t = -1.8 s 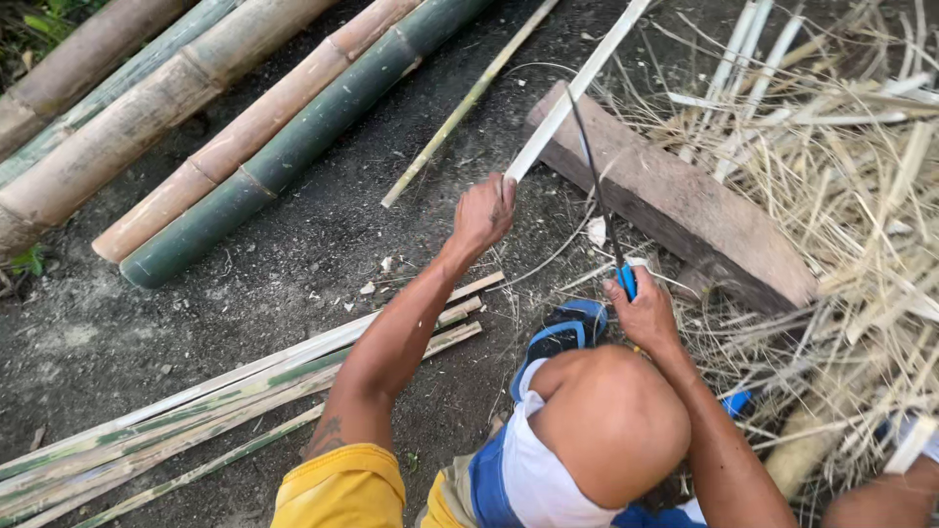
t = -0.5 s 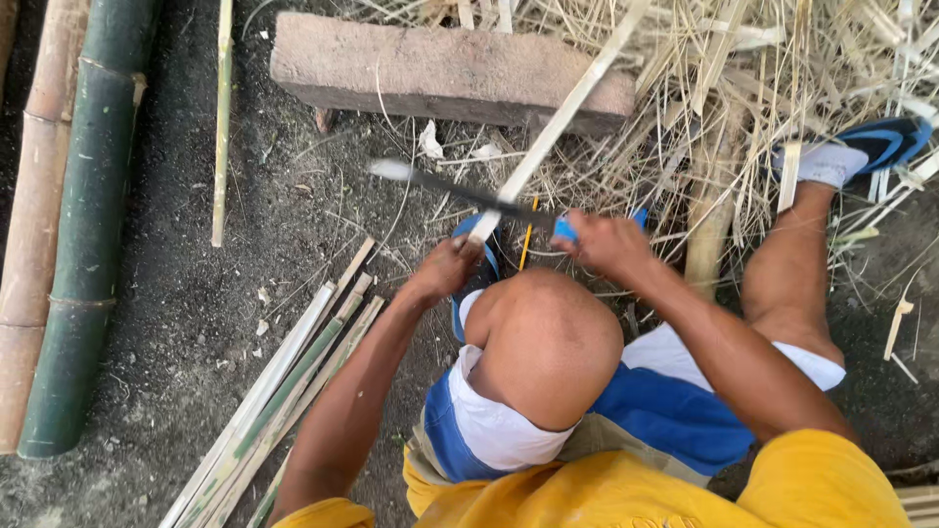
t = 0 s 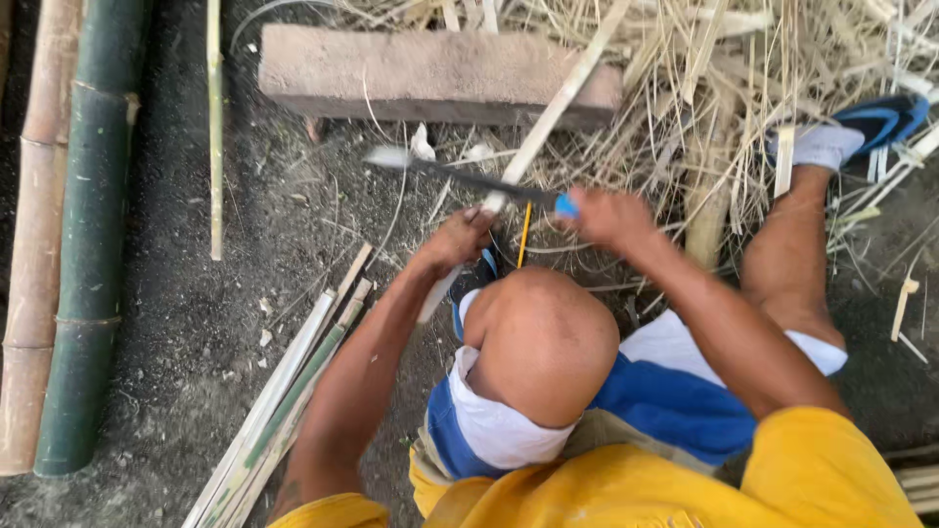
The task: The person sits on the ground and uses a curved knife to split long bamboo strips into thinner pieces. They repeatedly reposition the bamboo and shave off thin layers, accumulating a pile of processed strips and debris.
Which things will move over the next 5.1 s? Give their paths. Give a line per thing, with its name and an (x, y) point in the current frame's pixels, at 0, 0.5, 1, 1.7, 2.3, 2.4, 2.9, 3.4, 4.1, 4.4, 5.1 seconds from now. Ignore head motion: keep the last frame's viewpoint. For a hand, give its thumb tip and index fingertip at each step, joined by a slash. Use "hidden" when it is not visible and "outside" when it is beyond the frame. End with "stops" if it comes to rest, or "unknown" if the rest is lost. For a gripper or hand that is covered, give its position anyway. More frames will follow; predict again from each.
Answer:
curved knife with blue handle: (481, 182) (529, 93) (542, 102) (492, 143) (535, 102) (528, 91) (462, 182) (581, 72) (557, 84) (553, 86) (550, 64)
long bamboo strip with green back: (525, 154) (513, 158) (514, 162) (532, 166) (501, 173) (504, 174) (506, 183) (515, 178) (509, 189) (504, 186) (459, 223)
left hand: (485, 211)/(490, 228) (472, 241)/(472, 260) (480, 207)/(490, 216) (516, 187)/(521, 197) (482, 219)/(486, 239) (476, 227)/(480, 248) (464, 254)/(467, 269) (510, 198)/(515, 189) (507, 187)/(493, 181) (511, 190)/(504, 198) (445, 248)/(442, 271)
right hand: (574, 194)/(592, 193) (570, 183)/(594, 179) (572, 172)/(594, 181) (570, 170)/(597, 166) (568, 163)/(590, 163) (566, 171)/(589, 173) (554, 205)/(583, 195) (595, 148)/(622, 151) (602, 153)/(629, 157) (576, 167)/(598, 171) (579, 147)/(605, 146)

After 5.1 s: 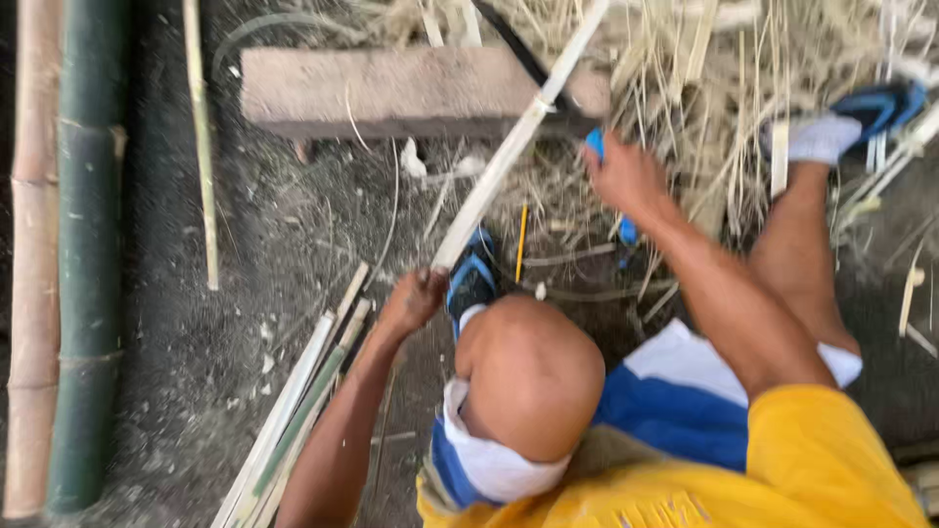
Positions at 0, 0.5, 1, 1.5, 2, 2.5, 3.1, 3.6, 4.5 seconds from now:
curved knife with blue handle: (540, 76) (526, 139) (680, 45) (644, 134) (602, 155) (584, 173) (564, 191) (628, 166) (572, 148)
long bamboo strip with green back: (458, 238) (440, 259) (410, 251) (430, 212) (435, 200) (528, 66) (502, 110) (458, 179) (459, 189)
left hand: (445, 263)/(444, 285) (424, 280)/(425, 301) (403, 267)/(399, 266) (517, 181)/(489, 143) (505, 179)/(522, 161) (514, 120)/(511, 127) (477, 155)/(478, 131) (448, 210)/(443, 171) (451, 208)/(444, 183)
right hand: (574, 156)/(600, 154) (602, 165)/(627, 160) (663, 123)/(664, 142) (621, 208)/(624, 223) (611, 246)/(613, 235) (599, 249)/(606, 262) (593, 255)/(609, 268) (624, 210)/(611, 228) (577, 233)/(590, 242)

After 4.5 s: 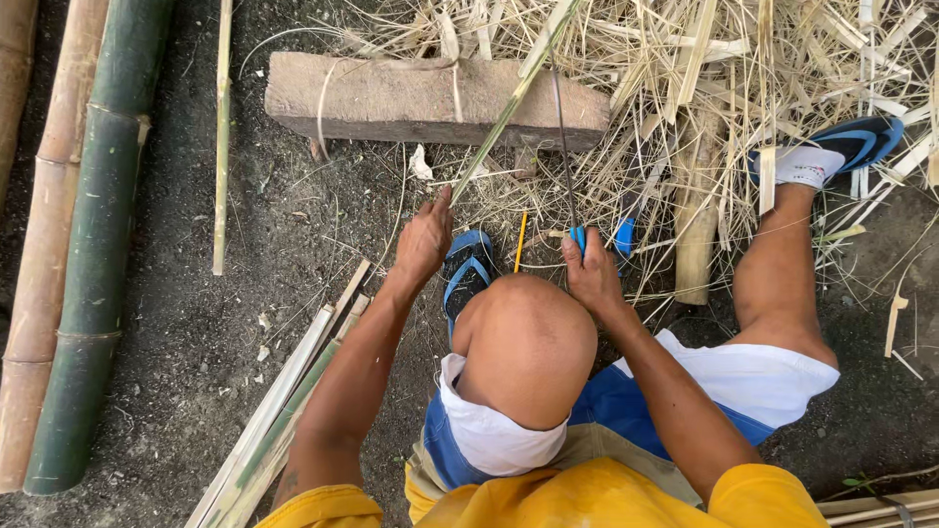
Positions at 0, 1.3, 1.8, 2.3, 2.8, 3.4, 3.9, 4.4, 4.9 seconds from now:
curved knife with blue handle: (566, 158) (506, 209) (638, 83) (628, 97) (567, 216) (483, 211) (592, 99) (507, 227) (587, 106)
long bamboo strip with green back: (458, 191) (462, 236) (437, 271) (418, 286) (403, 228) (466, 226) (440, 259) (464, 233) (427, 262)
left hand: (450, 207)/(445, 185) (450, 251)/(450, 264) (433, 275)/(428, 284) (414, 285)/(404, 282) (400, 246)/(390, 236) (460, 241)/(449, 249) (440, 269)/(432, 257) (458, 242)/(455, 255) (424, 262)/(430, 271)
right hand: (567, 238)/(579, 248) (551, 226)/(576, 218) (635, 153)/(655, 165) (641, 163)/(650, 186) (564, 218)/(559, 242) (549, 238)/(577, 226) (614, 178)/(638, 182) (551, 246)/(571, 240) (620, 167)/(640, 181)

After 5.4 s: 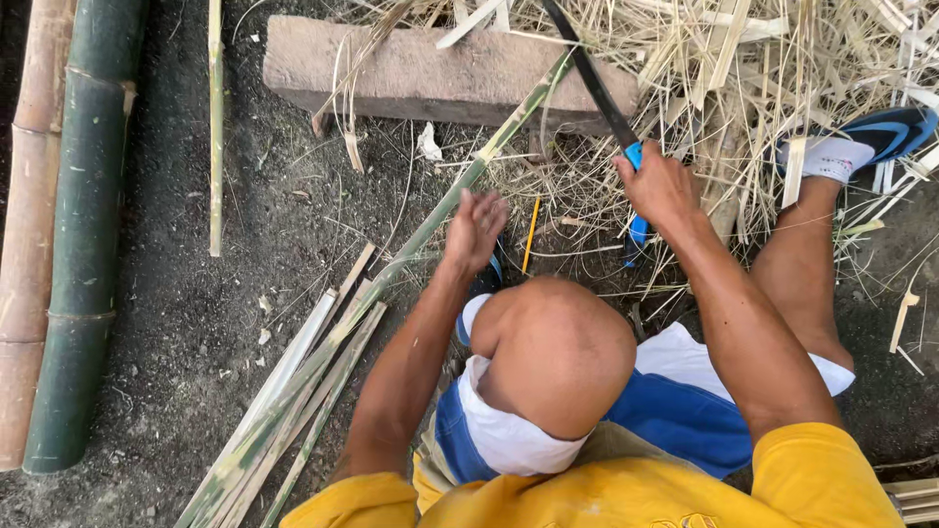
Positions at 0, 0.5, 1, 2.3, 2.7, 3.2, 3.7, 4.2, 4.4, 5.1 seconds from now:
curved knife with blue handle: (593, 81) (539, 172) (633, 116) (478, 189) (547, 150) (550, 157) (589, 94) (522, 185) (492, 170) (570, 106)
long bamboo strip with green back: (403, 257) (291, 67) (477, 170) (475, 218) (447, 242) (452, 237) (428, 266) (454, 232) (468, 222) (521, 155)
left hand: (468, 193)/(478, 187) (346, 94)/(353, 82) (469, 195)/(456, 187) (466, 233)/(471, 249) (444, 255)/(442, 264) (453, 249)/(442, 245) (428, 268)/(421, 268) (450, 248)/(443, 247) (465, 232)/(460, 239) (527, 162)/(527, 166)
right hand: (617, 159)/(641, 169) (577, 219)/(598, 222) (631, 192)/(643, 195) (558, 229)/(581, 216) (599, 203)/(625, 191) (576, 213)/(602, 209) (613, 158)/(639, 165) (568, 224)/(593, 213) (549, 233)/(575, 228) (597, 176)/(612, 185)

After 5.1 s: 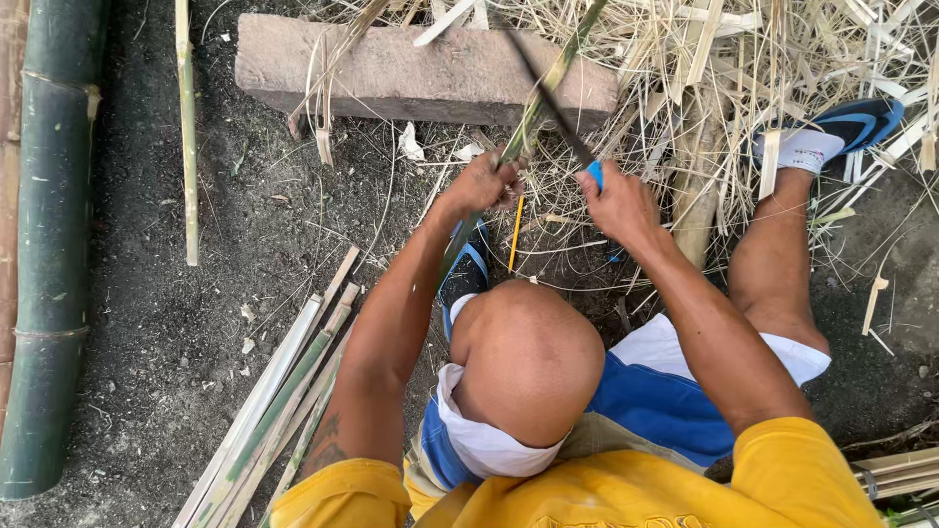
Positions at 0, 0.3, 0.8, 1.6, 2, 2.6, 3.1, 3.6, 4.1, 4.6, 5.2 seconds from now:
curved knife with blue handle: (555, 111) (571, 94) (580, 101) (614, 111) (460, 224) (538, 169) (557, 117) (596, 93) (600, 127) (524, 139) (514, 173)
long bamboo strip with green back: (506, 158) (450, 219) (432, 245) (405, 273) (458, 228) (433, 261) (455, 216) (434, 263) (429, 258) (448, 251) (459, 232)
left hand: (513, 166)/(513, 170) (453, 239)/(455, 226) (436, 260)/(436, 254) (399, 282)/(393, 289) (453, 247)/(448, 266) (433, 269)/(425, 268) (458, 242)/(444, 207) (437, 267)/(433, 256) (429, 263)/(424, 263) (452, 252)/(451, 266) (460, 245)/(446, 244)
right hand: (581, 181)/(596, 190) (610, 160)/(636, 169) (600, 171)/(615, 161) (631, 178)/(644, 174) (531, 262)/(560, 248) (578, 210)/(605, 203) (598, 190)/(619, 197) (619, 168)/(640, 176) (620, 190)/(633, 182) (579, 211)/(605, 196) (554, 214)/(578, 204)

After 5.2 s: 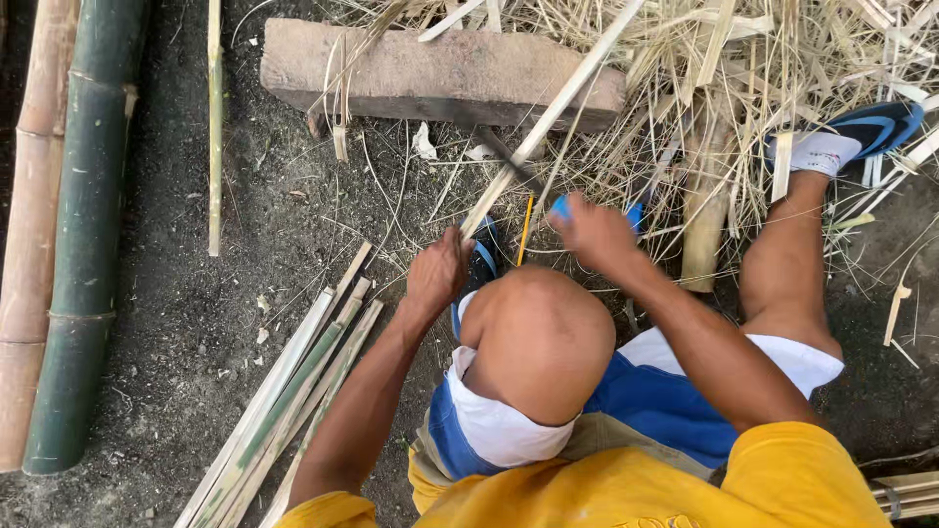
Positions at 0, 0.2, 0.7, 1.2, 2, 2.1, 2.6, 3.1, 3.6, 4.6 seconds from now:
curved knife with blue handle: (521, 173) (585, 124) (618, 107) (597, 99) (631, 104) (623, 103) (535, 172) (497, 210) (475, 215) (564, 94)
long bamboo strip with green back: (467, 230) (441, 256) (430, 268) (498, 179) (446, 265) (443, 271) (449, 251) (440, 257) (434, 242) (442, 223)
left hand: (468, 243)/(454, 243) (446, 262)/(432, 256) (437, 268)/(433, 267) (504, 183)/(491, 183) (448, 270)/(431, 256) (449, 272)/(434, 262) (451, 262)/(439, 265) (440, 270)/(437, 255) (435, 242)/(430, 235) (465, 214)/(450, 191)
right hand: (560, 213)/(585, 204) (611, 188)/(629, 187) (619, 166)/(641, 172) (609, 177)/(629, 184) (629, 166)/(648, 175) (629, 175)/(645, 187) (584, 218)/(605, 217) (570, 229)/(596, 224) (543, 249)/(569, 237) (595, 171)/(608, 185)

